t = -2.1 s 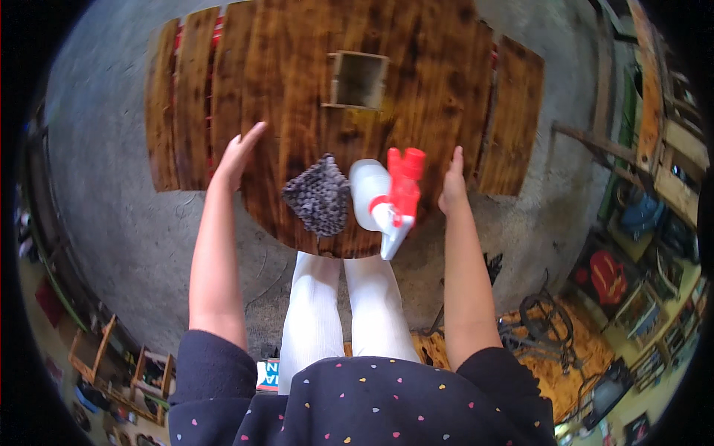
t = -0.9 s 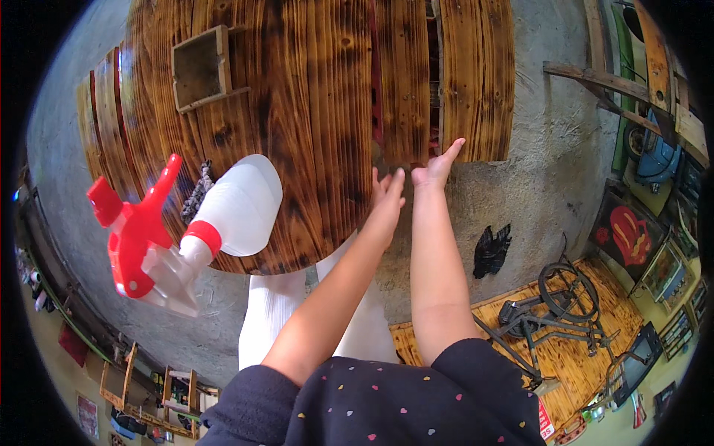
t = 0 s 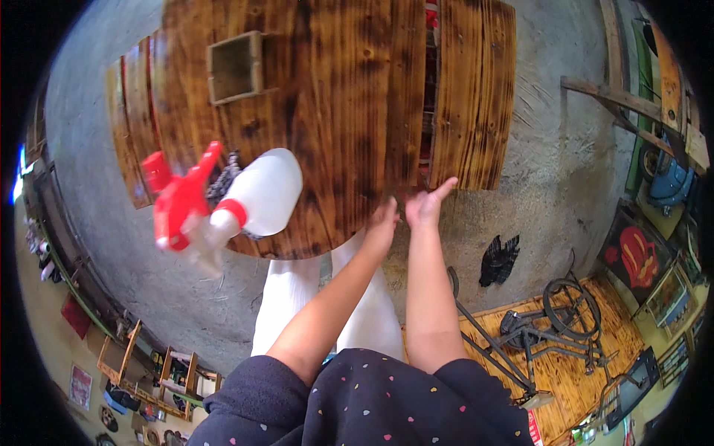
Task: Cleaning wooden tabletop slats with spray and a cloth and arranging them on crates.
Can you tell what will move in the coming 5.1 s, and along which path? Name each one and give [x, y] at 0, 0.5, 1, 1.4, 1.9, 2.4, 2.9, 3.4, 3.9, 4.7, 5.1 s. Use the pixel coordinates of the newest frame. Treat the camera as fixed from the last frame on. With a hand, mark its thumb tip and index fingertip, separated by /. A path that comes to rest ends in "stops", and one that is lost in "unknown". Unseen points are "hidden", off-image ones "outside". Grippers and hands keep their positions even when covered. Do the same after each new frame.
white spray bottle with red trigger: [240, 207] [240, 207] [262, 225] [365, 345] [224, 345] [80, 266] [39, 211] [48, 198] hidden hidden [114, 20]
gray knitted cloth: [224, 181] [224, 181] [250, 204] [151, 289] [133, 356] [84, 317] [35, 245] hidden hidden hidden outside
left hand: [392, 199]/[385, 202] [252, 246]/[250, 240] [248, 199]/[239, 189] [172, 290]/[166, 281] [144, 352]/[140, 347] [92, 314]/[91, 311] [41, 242]/[40, 238] unknown
right hand: [456, 180]/[429, 172] [334, 244]/[369, 195] [280, 212]/[280, 145] [376, 311]/[380, 288] [237, 311]/[225, 282] [91, 251]/[92, 234] [51, 199]/[54, 187] [64, 180]/[73, 184] [59, 147]/[63, 153] [90, 55]/[98, 65] [137, 52]/[150, 66]

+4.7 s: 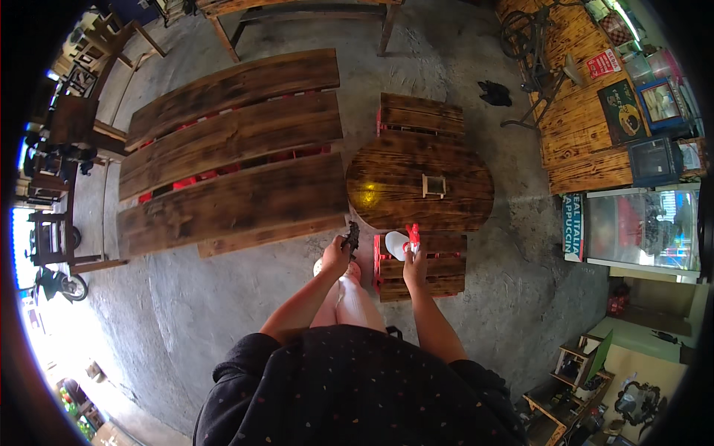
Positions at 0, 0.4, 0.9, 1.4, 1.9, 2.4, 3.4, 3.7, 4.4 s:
white spray bottle with red trigger: [402, 243] [414, 213] [412, 202] [409, 207] stops
gray knitted cloth: [353, 237] [379, 214] [381, 204] stops
red crate stool with dark wooden slats: [234, 151] [234, 151] [234, 151] [234, 151] [234, 151] [243, 149] [220, 329] [268, 369] [267, 311]
left hand: [348, 245]/[345, 242] [374, 215]/[370, 214] [339, 267]/[336, 265] [269, 306]/[267, 306] [129, 237]/[138, 227] [138, 156]/[163, 157] [109, 318]/[125, 306] [168, 364]/[176, 342] [220, 296]/[224, 294]
right hand: [408, 248]/[412, 247] [422, 215]/[425, 216] [418, 204]/[422, 205] [418, 219]/[430, 214] [417, 163]/[399, 162] [365, 106]/[338, 120] [384, 337]/[354, 308] [407, 359]/[396, 348] [321, 304]/[324, 301]

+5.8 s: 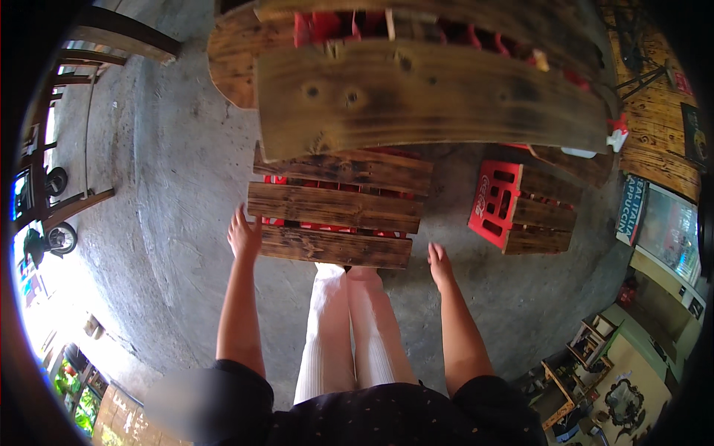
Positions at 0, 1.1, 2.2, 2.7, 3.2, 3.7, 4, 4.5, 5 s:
red crate stool with knotty wooden slats: [430, 56] [430, 56] [430, 56] [430, 56] [430, 56] [430, 56] [430, 56] [407, 75] [423, 58]
left hand: [260, 217]/[241, 206] [220, 354]/[220, 346] [115, 106]/[121, 105] outside outside outside outside [557, 21]/[556, 35] [551, 80]/[527, 88]
right hand: [429, 244]/[427, 248] [403, 285]/[410, 283] [331, 30]/[308, 37] [393, 51]/[375, 82] [332, 67]/[328, 95] [297, 70]/[283, 104] [293, 92]/[268, 120] [277, 69]/[240, 96] [262, 72]/[272, 78]

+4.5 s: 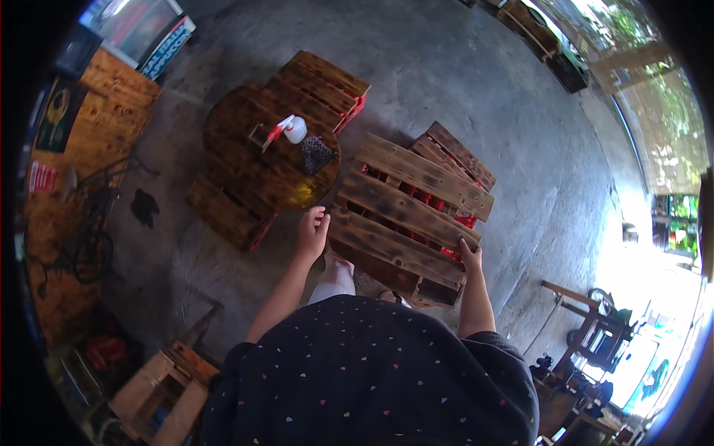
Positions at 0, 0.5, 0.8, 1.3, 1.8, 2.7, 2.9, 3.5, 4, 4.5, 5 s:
red crate stool with knotty wooden slats: [411, 212] [411, 213] [408, 230] [405, 254] [362, 273] [344, 336] [348, 313] [347, 304] [345, 292] [344, 292] [351, 300]
left hand: [327, 217]/[322, 209] [351, 182]/[350, 182] [345, 192]/[342, 189] [330, 198]/[328, 194] [295, 196]/[297, 189] [326, 296]/[324, 297] [325, 279]/[323, 273] [312, 273]/[313, 273] [311, 257]/[308, 257] stops
right hand: [460, 238]/[470, 241] [470, 236]/[461, 237] [465, 246]/[456, 247] [462, 280]/[456, 279] [414, 327]/[408, 320] [376, 380]/[370, 379] [385, 348]/[378, 349] [384, 328]/[380, 333] [386, 309]/[385, 314] [392, 313]/[392, 318] [427, 312]/[427, 314]

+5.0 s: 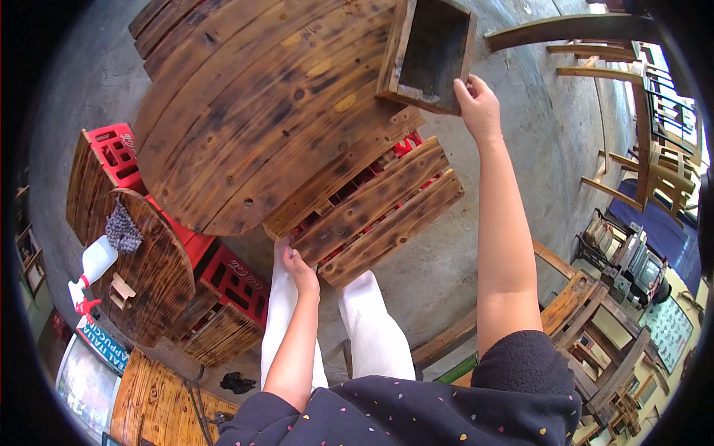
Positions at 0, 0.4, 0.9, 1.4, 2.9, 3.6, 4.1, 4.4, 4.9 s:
white spray bottle with red trigger: [95, 265] [95, 265] [95, 265] [95, 265] [87, 300] [307, 292] [412, 293] [408, 292] [394, 302]
gray knitted cloth: [123, 227] [123, 227] [123, 227] [123, 227] [123, 227] [152, 263] [272, 300] [282, 309] [272, 322]
large open rectangular wooden box: [430, 54] [366, 51] [284, 75] [272, 76] stops
left hand: [291, 251]/[287, 246] [281, 257]/[275, 248] [279, 277]/[275, 270] [284, 293]/[283, 286] [149, 264]/[151, 257] [161, 263]/[162, 260] [255, 297]/[259, 279] [264, 304]/[269, 287] [259, 315]/[264, 303]
right hand: [455, 80]/[458, 82] [392, 99]/[401, 118] [288, 118]/[303, 127] [291, 138]/[300, 141] [93, 303]/[85, 290] [298, 290]/[297, 266] [401, 271]/[411, 264] [401, 271]/[406, 271] [370, 292]/[374, 287]

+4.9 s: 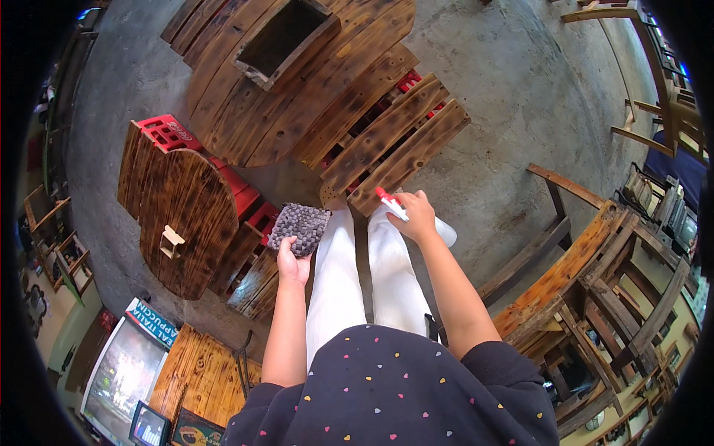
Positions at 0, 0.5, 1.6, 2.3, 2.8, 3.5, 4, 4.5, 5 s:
white spray bottle with red trigger: [415, 220] [444, 240] [452, 233] [394, 223] [392, 215] [392, 212] [395, 206] stops
gray knitted cloth: [299, 229] [300, 235] [299, 220] [355, 102] [377, 85] [396, 59] [398, 54] [318, 149] [356, 148]
left hand: [292, 236]/[298, 227] [293, 239]/[299, 233] [287, 222]/[287, 214] [366, 109]/[347, 89] [392, 97]/[386, 70] [413, 68]/[404, 46] [414, 61]/[400, 39] [325, 155]/[300, 145] [367, 171]/[358, 144]
right hand: [392, 211]/[396, 206] [436, 214]/[441, 216] [442, 216]/[446, 219] [384, 221]/[391, 213] [380, 214]/[389, 203] [378, 211]/[388, 202] [381, 205]/[392, 197] [377, 208]/[386, 199] [376, 207]/[385, 197]

